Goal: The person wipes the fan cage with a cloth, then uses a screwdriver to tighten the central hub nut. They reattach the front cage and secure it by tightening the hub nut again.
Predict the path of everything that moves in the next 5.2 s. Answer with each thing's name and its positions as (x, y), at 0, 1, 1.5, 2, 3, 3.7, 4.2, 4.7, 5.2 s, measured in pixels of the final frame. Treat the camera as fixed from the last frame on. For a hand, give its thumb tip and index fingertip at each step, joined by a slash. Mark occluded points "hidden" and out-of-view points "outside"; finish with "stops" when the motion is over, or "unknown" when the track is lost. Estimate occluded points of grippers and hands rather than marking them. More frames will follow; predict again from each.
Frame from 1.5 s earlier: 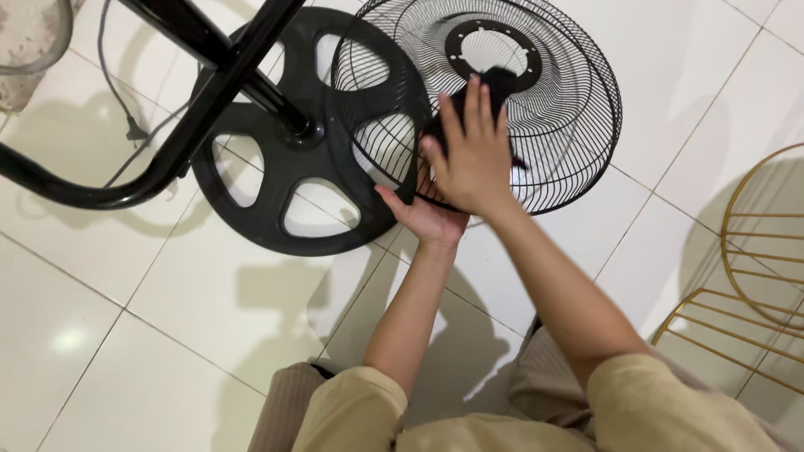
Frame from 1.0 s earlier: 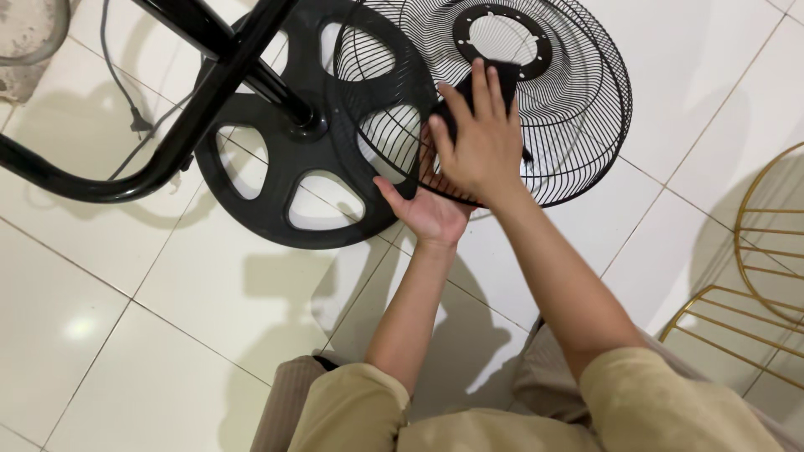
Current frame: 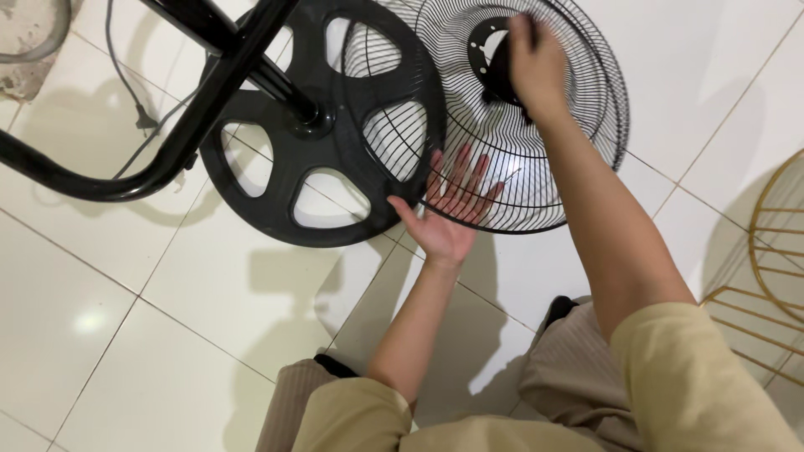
black wire rear fan cage: (487, 85) (504, 76) (494, 87) (488, 95) (491, 79) (474, 88) (481, 88) (484, 88) (482, 77)
black cloth: (505, 65) (476, 116) (479, 71) (501, 62) (485, 108) (484, 99) (485, 104) (489, 139) (480, 140)
left hand: (389, 198)/(441, 150) (392, 204)/(425, 157) (385, 201)/(436, 147) (391, 214)/(435, 164) (382, 204)/(438, 155) (393, 208)/(442, 159) (389, 206)/(433, 157) (387, 201)/(429, 160) (380, 199)/(426, 151)
right hand: (516, 9)/(529, 9) (418, 151)/(437, 103) (467, 63)/(485, 51) (511, 18)/(512, 27) (431, 128)/(448, 92) (473, 31)/(483, 45) (453, 91)/(465, 58) (437, 183)/(454, 141) (421, 165)/(446, 114)

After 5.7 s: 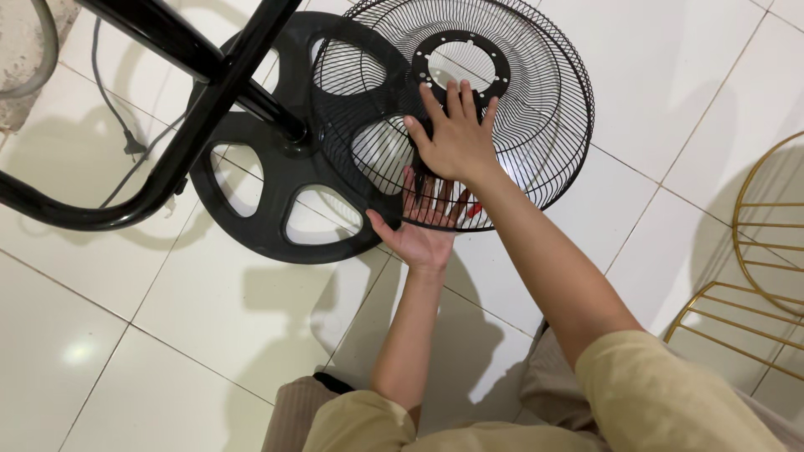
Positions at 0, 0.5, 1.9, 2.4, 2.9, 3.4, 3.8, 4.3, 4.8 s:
black wire rear fan cage: (455, 94) (456, 106) (459, 108) (465, 97) (457, 97) (456, 112) (469, 121) stops
black cloth: (442, 132) (433, 121) (453, 161) (447, 178) (428, 149) (466, 104) (462, 101) (447, 104) (438, 105)
left hand: (367, 212)/(410, 167) (372, 221)/(413, 177) (389, 224)/(434, 176) (380, 221)/(415, 171) (378, 223)/(421, 176) (393, 226)/(448, 190) (380, 212)/(422, 191) (403, 205)/(413, 196) (410, 202)/(428, 190)
right hand: (408, 121)/(427, 84) (412, 100)/(442, 94) (420, 160)/(432, 138) (397, 197)/(409, 152) (399, 113)/(428, 80) (443, 73)/(460, 86) (444, 117)/(464, 76) (434, 122)/(451, 81) (430, 126)/(445, 90)

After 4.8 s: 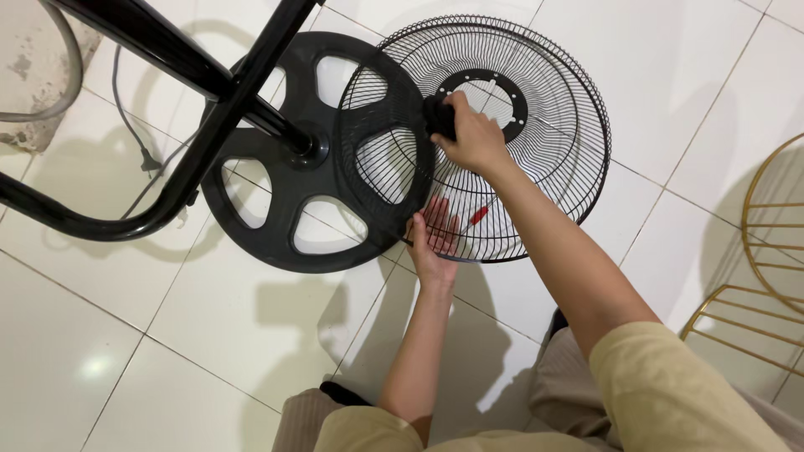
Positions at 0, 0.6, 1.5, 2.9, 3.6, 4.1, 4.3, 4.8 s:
black wire rear fan cage: (477, 133) (476, 136) (465, 130) (463, 121) stops
black cloth: (442, 118) (451, 113) (418, 186) (437, 127) (444, 101) (446, 106) (467, 92) (450, 143)
left hand: (415, 214)/(432, 201) (415, 218)/(433, 207) (366, 228)/(402, 216) (363, 206)/(396, 182) (369, 208)/(400, 195) (370, 209)/(403, 193) (367, 207)/(395, 199) (361, 207)/(389, 189)
right hand: (435, 138)/(449, 103) (437, 136)/(463, 96) (413, 201)/(413, 167) (418, 134)/(440, 108) (431, 117)/(451, 90) (436, 121)/(456, 100) (450, 96)/(469, 80) (440, 159)/(442, 122)

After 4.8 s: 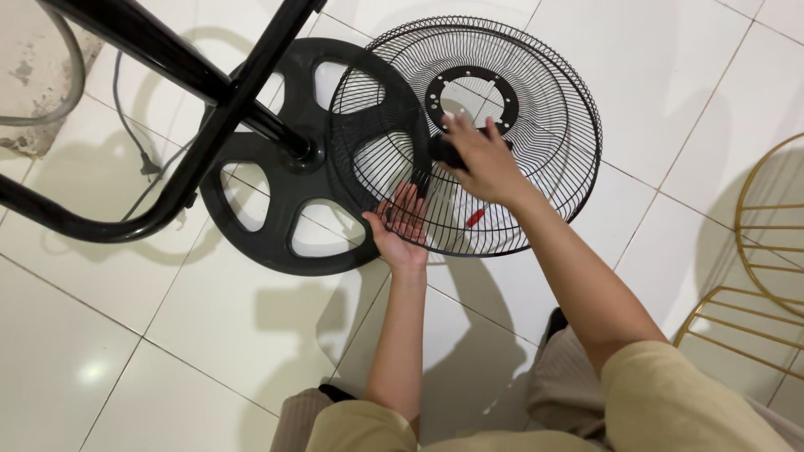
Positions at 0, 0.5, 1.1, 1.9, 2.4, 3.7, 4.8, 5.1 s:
black wire rear fan cage: (466, 128) (463, 119) (458, 121) (460, 130) (458, 132) (468, 131) (445, 141) (464, 141)
black cloth: (450, 151) (444, 231) (444, 120) (454, 124) (442, 152) (441, 122) (617, 142) (626, 174)
left hand: (363, 213)/(390, 196) (353, 190)/(391, 172) (358, 202)/(386, 202) (351, 226)/(391, 183) (364, 235)/(408, 188) (359, 231)/(402, 182) (339, 238)/(371, 231) (332, 231)/(359, 240)
right hand: (440, 166)/(442, 130) (416, 249)/(414, 212) (436, 122)/(457, 101) (432, 95)/(443, 90) (422, 155)/(437, 131) (431, 111)/(456, 99) (665, 130)/(619, 121) (672, 154)/(626, 146)

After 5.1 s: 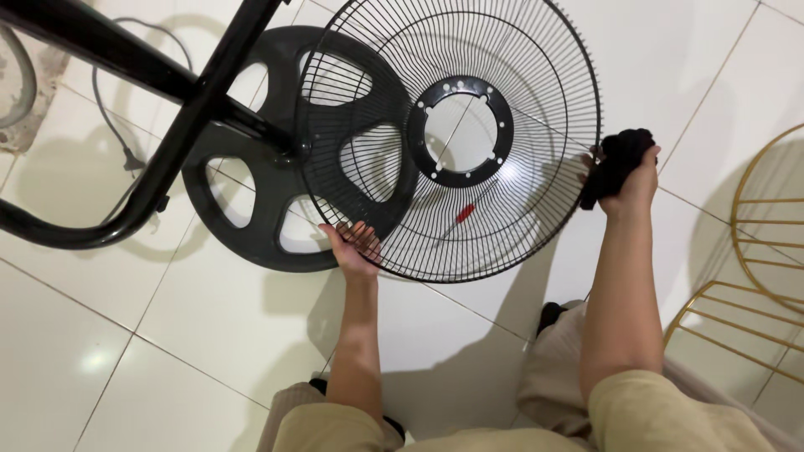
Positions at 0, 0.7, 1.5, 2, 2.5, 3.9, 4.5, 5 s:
black wire rear fan cage: (452, 132) (449, 128) (507, 86) (484, 58) (439, 83) (333, 121) (371, 108) (388, 109)
black cloth: (618, 163) (610, 161) (731, 57) outside outside (509, 150) (511, 167) (511, 167)
left hand: (318, 227)/(346, 235) (311, 223)/(337, 231) (323, 145)/(356, 146) (313, 150)/(352, 136) (257, 208)/(251, 199) (184, 226)/(156, 212) (261, 180)/(241, 168) (290, 171)/(271, 160)
right hand: (665, 143)/(618, 134) (669, 136)/(610, 140) (714, 63)/(729, 42) outside outside (502, 162)/(516, 143) (445, 248)/(457, 231) (474, 237)/(478, 233)

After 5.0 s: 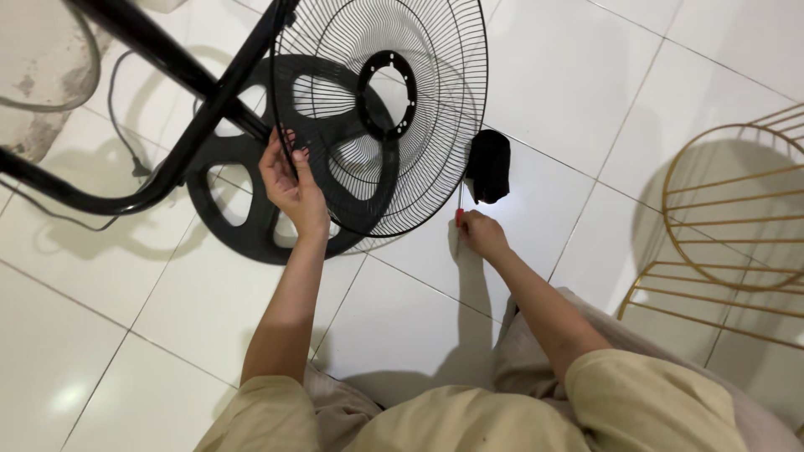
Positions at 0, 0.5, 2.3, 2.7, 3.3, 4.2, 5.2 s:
black wire rear fan cage: (383, 98) (407, 77) hidden hidden (419, 123) (415, 173) (394, 203)
yellow and black screwdriver: hidden hidden outside outside (719, 303) (356, 168) (248, 145)
right hand: (461, 228)/(464, 224) (639, 91)/(649, 85) outside outside (492, 162)/(499, 143) (282, 104)/(262, 76) (289, 171)/(265, 129)

